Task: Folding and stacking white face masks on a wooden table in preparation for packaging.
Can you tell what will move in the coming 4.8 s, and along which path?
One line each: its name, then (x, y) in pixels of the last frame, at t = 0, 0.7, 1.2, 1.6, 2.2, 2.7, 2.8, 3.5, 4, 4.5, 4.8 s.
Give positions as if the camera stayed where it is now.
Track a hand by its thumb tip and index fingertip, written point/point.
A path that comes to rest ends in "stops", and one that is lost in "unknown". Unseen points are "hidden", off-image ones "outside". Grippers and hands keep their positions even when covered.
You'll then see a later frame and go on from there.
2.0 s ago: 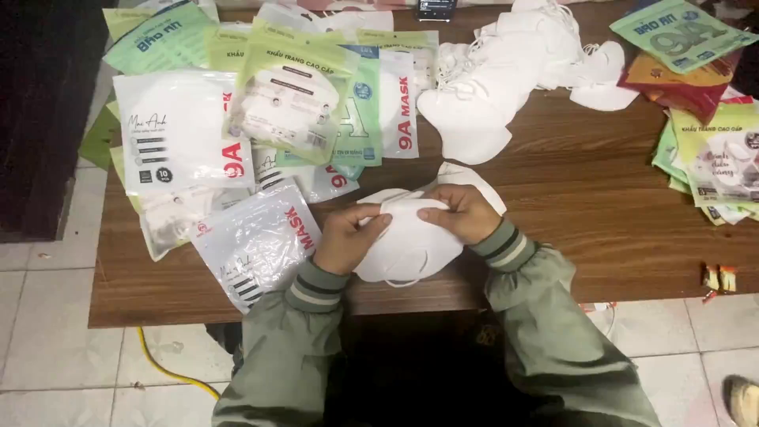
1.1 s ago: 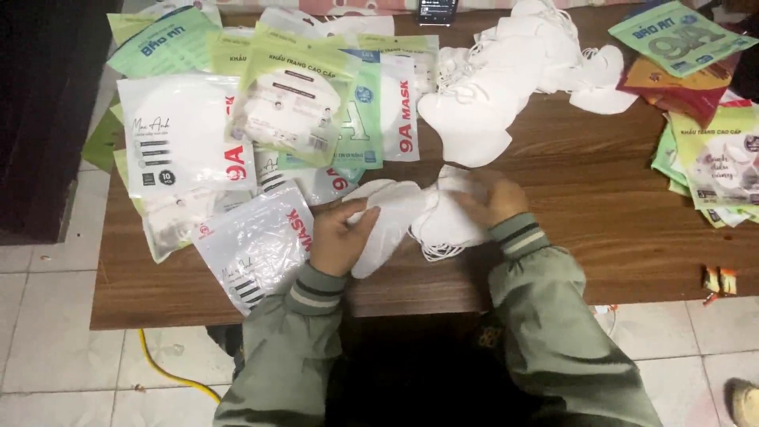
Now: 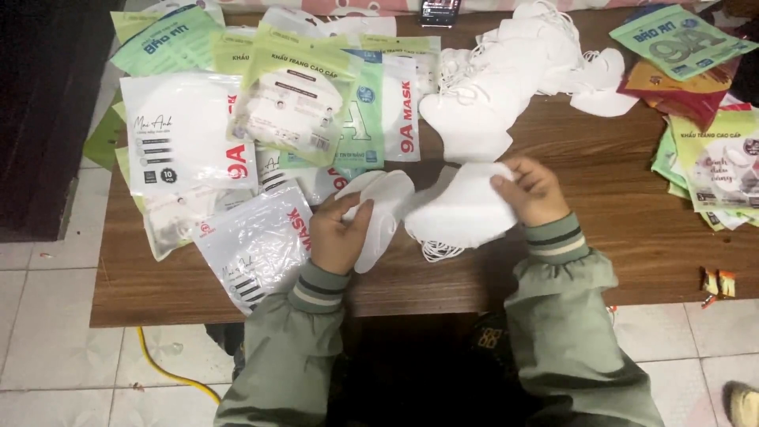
stack of white face masks: (379, 221) (405, 240) (390, 227) (389, 225) (389, 226) (387, 225) (387, 225) (385, 230) (405, 244) (395, 231) (389, 230)
white face mask: (465, 208) (413, 241) hidden hidden hidden hidden hidden hidden hidden hidden hidden
white face mask: hidden hidden hidden (454, 210) (454, 210) (456, 211) (456, 211) (430, 239) (409, 247) hidden hidden
left hand: (368, 200)/(367, 193) (391, 217)/(393, 210) (378, 207)/(379, 201) (371, 204)/(372, 198) (372, 204)/(372, 198) (369, 203)/(370, 197) (370, 203)/(370, 196) (380, 211)/(382, 204) (389, 215)/(392, 210) (377, 211)/(380, 205) (377, 209)/(378, 202)
right hand: (492, 175)/(492, 168) (426, 206)/(428, 204) (448, 189)/(458, 172) (453, 208)/(477, 167) (466, 207)/(476, 181) (481, 185)/(482, 183) (484, 185)/(482, 181) (441, 204)/(443, 198) (418, 208)/(418, 202) (439, 193)/(441, 186) (463, 209)/(481, 174)

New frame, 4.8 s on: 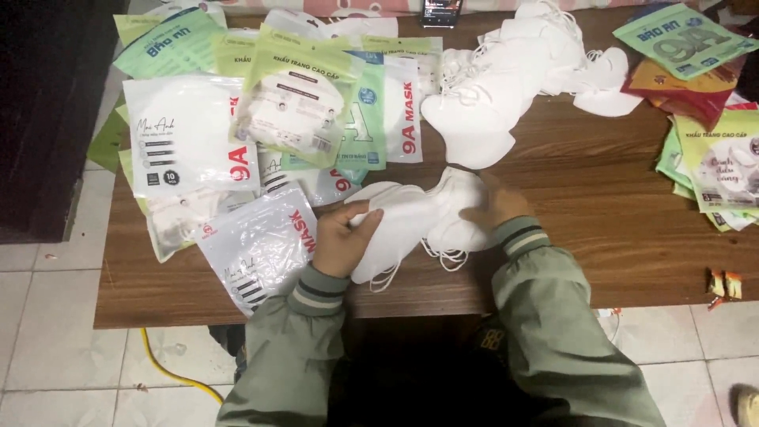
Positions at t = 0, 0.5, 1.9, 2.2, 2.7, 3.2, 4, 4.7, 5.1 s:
stack of white face masks: (390, 231) (391, 231) (405, 247) (406, 249) (392, 228) (404, 236) (422, 235) (410, 231) (420, 248)
white face mask: (458, 213) (457, 213) (411, 252) (410, 252) hidden hidden hidden hidden hidden
white face mask: hidden hidden hidden hidden hidden (479, 213) (489, 212) (468, 252) (431, 248)
left hand: (378, 211)/(379, 204) (374, 209)/(376, 202) (393, 222)/(396, 215) (395, 224)/(396, 215) (371, 209)/(370, 200) (386, 213)/(385, 208) (408, 218)/(402, 210) (394, 209)/(396, 202) (411, 221)/(414, 215)
right hand: (465, 210)/(483, 175) (476, 196)/(476, 186) (422, 218)/(419, 210) (418, 219)/(417, 212) (438, 216)/(449, 184) (481, 221)/(489, 192) (509, 202)/(515, 185) (473, 206)/(472, 197) (441, 212)/(441, 207)

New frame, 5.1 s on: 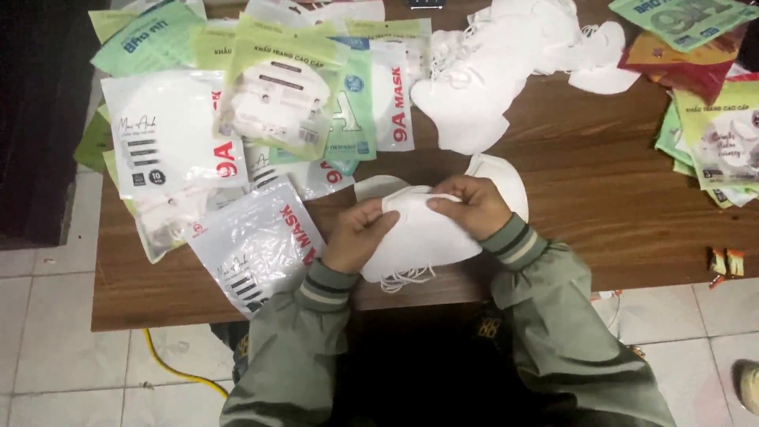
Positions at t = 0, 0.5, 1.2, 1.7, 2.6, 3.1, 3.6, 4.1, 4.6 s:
stack of white face masks: (410, 237) (410, 243) (405, 238) (289, 176) (359, 196) (368, 202) (366, 200) (394, 226) (385, 215)
white face mask: hidden hidden hidden hidden (468, 190) (468, 190) (456, 184) (398, 228) hidden
left hand: (400, 210)/(403, 204) (403, 215)/(408, 210) (395, 225)/(409, 208) (278, 186)/(269, 167) (339, 191)/(343, 176) (360, 197)/(362, 185) (357, 191)/(359, 183) (374, 202)/(377, 196) (367, 199)/(374, 199)
right hand: (431, 199)/(431, 194) (417, 214)/(416, 206) (410, 217)/(411, 199) (385, 208)/(400, 174) (494, 185)/(505, 151) (495, 183)/(501, 156) (479, 155)/(481, 150) (413, 197)/(412, 194) (475, 185)/(501, 155)

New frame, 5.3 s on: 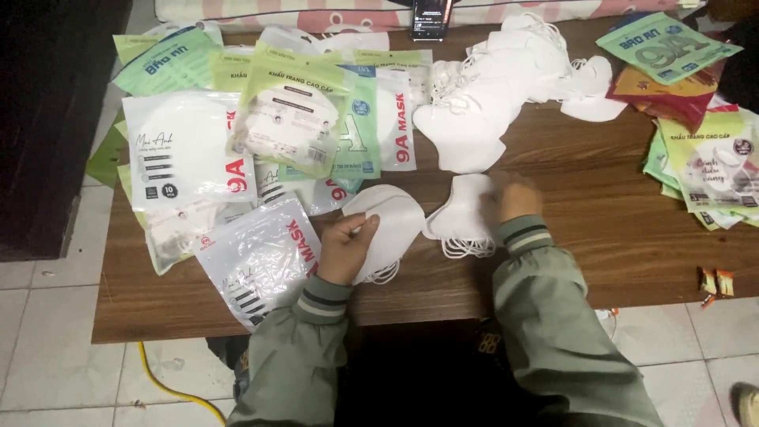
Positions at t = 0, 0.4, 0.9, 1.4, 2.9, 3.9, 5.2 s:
stack of white face masks: (389, 232) (378, 225) (400, 244) (399, 249) (387, 227) (403, 246) (394, 235)
white face mask: (464, 211) (451, 216) (410, 244) (401, 250) hidden hidden hidden
white face mask: hidden hidden (492, 208) (492, 208) (464, 208) (406, 247) hidden
white face mask: hidden hidden hidden hidden hidden (492, 208) (468, 208)
right hand: (488, 195)/(490, 180) (469, 188)/(467, 188) (424, 212)/(423, 210) (413, 215)/(412, 215) (488, 179)/(488, 172) (417, 213)/(416, 211) (494, 183)/(499, 176)

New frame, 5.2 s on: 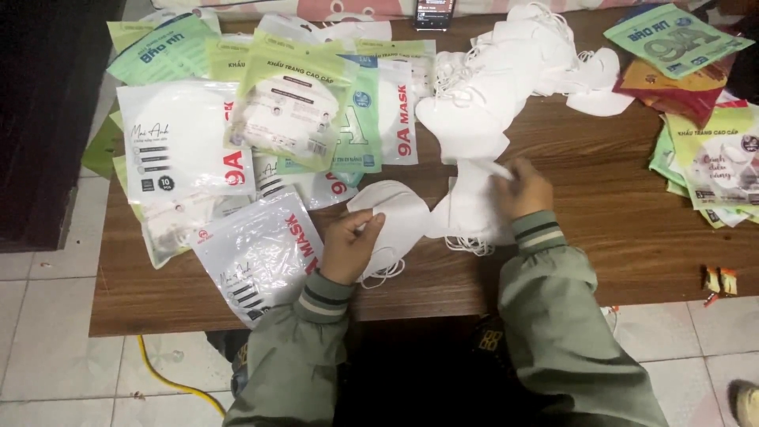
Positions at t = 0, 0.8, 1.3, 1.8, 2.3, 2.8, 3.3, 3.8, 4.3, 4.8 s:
white face mask: (471, 204) (415, 231) (409, 239) hidden hidden hidden hidden hidden hidden hidden
white face mask: hidden hidden (484, 208) (484, 208) (473, 211) (479, 213) (418, 242) hidden hidden hidden
right hand: (498, 179)/(503, 171) (428, 205)/(430, 202) (419, 212)/(421, 208) (487, 184)/(494, 175) (485, 200)/(495, 187) (493, 179)/(495, 171) (430, 210)/(432, 205) (457, 187)/(460, 181) (489, 197)/(505, 171) (490, 201)/(507, 179)

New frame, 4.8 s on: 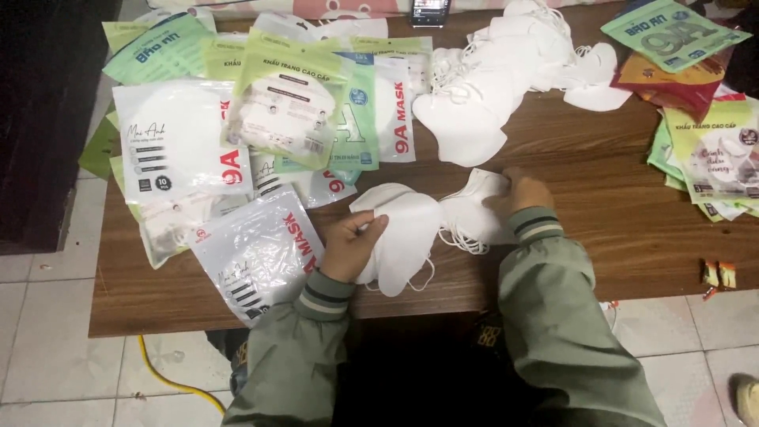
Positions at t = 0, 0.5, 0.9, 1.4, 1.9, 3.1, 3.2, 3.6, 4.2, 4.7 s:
stack of white face masks: (404, 238) (404, 240) (395, 237) (396, 232) (416, 254) (395, 227) (394, 227) (393, 226) (385, 224) (417, 255)
white face mask: (474, 210) (472, 211) (469, 209) (438, 252) (419, 256) hidden hidden hidden hidden hidden
white face mask: hidden hidden hidden hidden (481, 210) (481, 210) (481, 210) (475, 214) (473, 214) (426, 263)
left hand: (382, 216)/(386, 213) (383, 219)/(387, 217) (377, 212)/(379, 208) (382, 217)/(389, 215) (400, 227)/(407, 223) (376, 220)/(385, 209) (373, 220)/(383, 209) (373, 221)/(384, 210) (372, 219)/(379, 206) (407, 234)/(407, 225)
right hand: (488, 199)/(505, 177) (494, 194)/(501, 180) (492, 180)/(496, 172) (434, 224)/(442, 217) (414, 234)/(417, 228) (486, 205)/(499, 183) (485, 207)/(500, 183) (485, 208)/(504, 184) (485, 185)/(487, 179) (422, 228)/(419, 220)

